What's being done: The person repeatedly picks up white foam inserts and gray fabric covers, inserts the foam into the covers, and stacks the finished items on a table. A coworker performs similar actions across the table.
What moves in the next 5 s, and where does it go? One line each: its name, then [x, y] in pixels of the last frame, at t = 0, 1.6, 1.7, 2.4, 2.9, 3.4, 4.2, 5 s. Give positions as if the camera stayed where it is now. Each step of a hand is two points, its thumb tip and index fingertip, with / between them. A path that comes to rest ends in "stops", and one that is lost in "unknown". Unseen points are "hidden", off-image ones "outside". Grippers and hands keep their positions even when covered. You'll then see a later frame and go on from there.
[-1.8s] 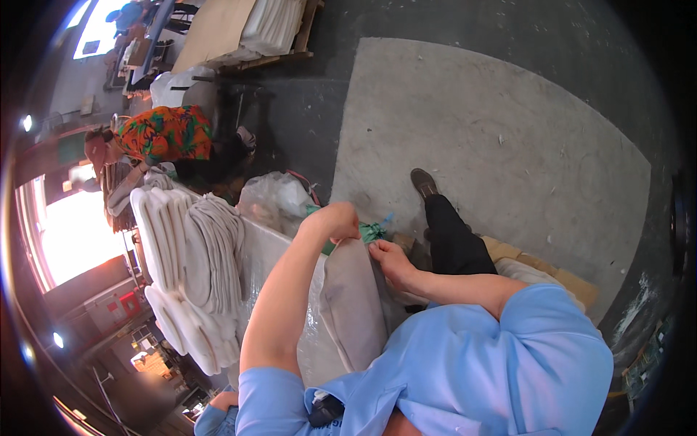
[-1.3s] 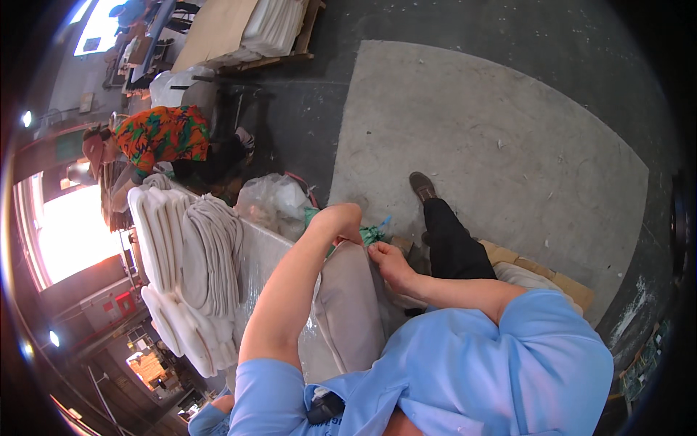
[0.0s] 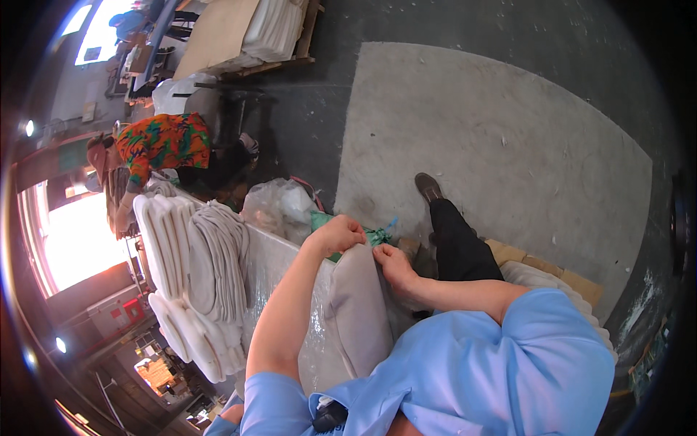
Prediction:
gray fabric cushion cover with foam insert: [358, 314] [358, 314] [357, 315] [362, 312] [386, 308] [409, 298] [432, 277] [413, 282]
left hand: [365, 240]/[362, 240] [356, 249]/[368, 249] [357, 247]/[366, 248] [380, 249]/[371, 247] [397, 238]/[386, 241] [389, 229]/[390, 232] [385, 230]/[389, 233] [394, 203]/[399, 225]
right hand: [373, 246]/[369, 257] [374, 246]/[374, 249] [373, 243]/[372, 248] [384, 255]/[382, 263] [396, 233]/[384, 246] [399, 237]/[393, 241] [405, 222]/[401, 234] [404, 210]/[391, 228]

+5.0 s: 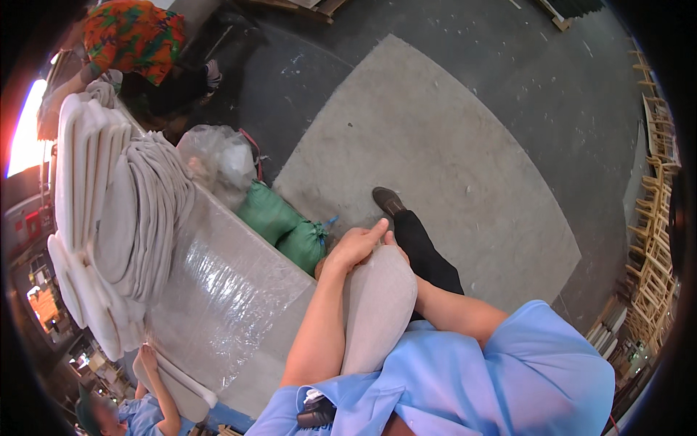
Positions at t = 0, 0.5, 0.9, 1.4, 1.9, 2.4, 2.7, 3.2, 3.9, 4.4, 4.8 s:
gray fabric cushion cover with foam insert: [378, 311] [390, 307] [374, 313] [356, 315] [373, 299] [327, 326] [322, 325] [320, 322] [341, 319] stops
left hand: [384, 226]/[379, 248] [375, 234]/[377, 245] [359, 241]/[359, 256] [340, 237]/[342, 249] [350, 270]/[349, 264] [295, 321]/[309, 316] [297, 324]/[305, 319] [276, 339]/[282, 336] [316, 347]/[329, 345] stops
right hand: [385, 233]/[365, 247] [378, 240]/[373, 240] [358, 249]/[358, 247] [388, 225]/[370, 225] [363, 214]/[356, 237] [259, 251]/[275, 276] [242, 262]/[259, 281] [263, 305]/[258, 288] [273, 309]/[280, 299] [269, 312]/[279, 306] [269, 309]/[284, 305]

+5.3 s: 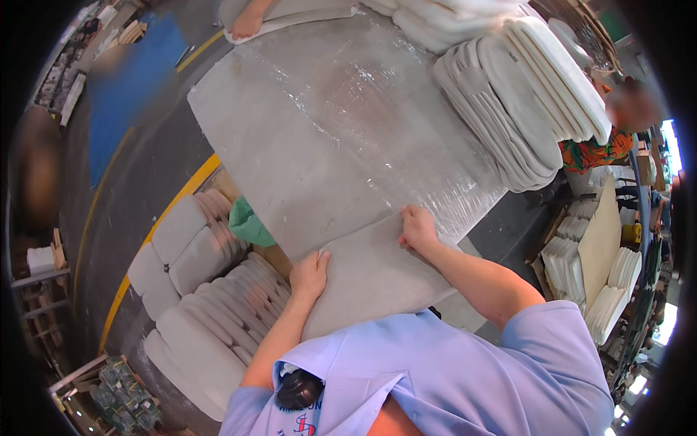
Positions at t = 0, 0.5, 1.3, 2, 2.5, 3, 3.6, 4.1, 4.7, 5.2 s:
gray fabric cushion cover with foam insert: [370, 278] [367, 278] [399, 246] [414, 289] [397, 265] [384, 271] [376, 262] [381, 269] [374, 266] [377, 274]
left hand: [328, 253]/[319, 265] [326, 248]/[319, 257] [309, 284]/[301, 263] [320, 231]/[340, 241] [355, 252]/[341, 257] [344, 243]/[332, 240] [347, 235]/[339, 235] [354, 226]/[344, 231] [344, 238]/[331, 239] [340, 236]/[327, 241]
right hand: [404, 206]/[400, 220] [401, 208]/[398, 218] [500, 228]/[487, 213] [413, 314]/[394, 292] [387, 315]/[365, 300] [374, 320]/[350, 298] [360, 226]/[363, 221] [365, 218]/[367, 216] [393, 219]/[397, 213] [392, 215]/[395, 211]

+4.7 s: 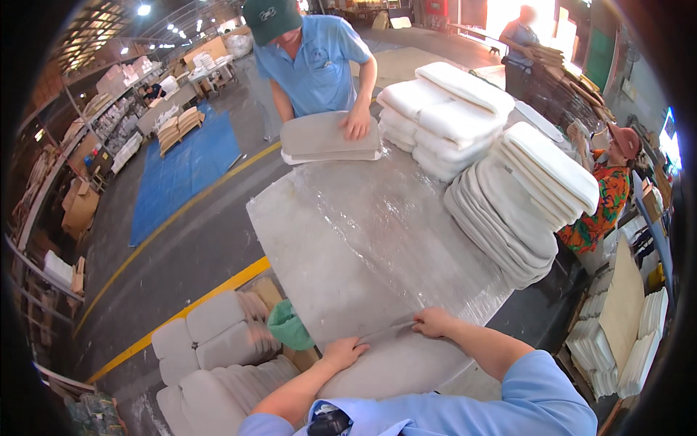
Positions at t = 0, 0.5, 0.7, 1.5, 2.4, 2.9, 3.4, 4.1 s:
gray fabric cushion cover with foam insert: [394, 367] [397, 373] [397, 369] [405, 372] [405, 376] [403, 381] [398, 378] [420, 350]
left hand: [370, 344]/[359, 345] [367, 342]/[355, 346] [354, 336]/[345, 333] [327, 379]/[313, 380] [324, 371]/[324, 382] [324, 365]/[331, 374] [312, 362]/[318, 368] [292, 326]/[317, 329]
right hand: [412, 329]/[415, 324] [410, 325]/[414, 323] [417, 310]/[418, 307] [447, 335]/[468, 340] [453, 325]/[461, 340] [453, 322]/[458, 332] [455, 320]/[455, 325] [508, 322]/[487, 318]

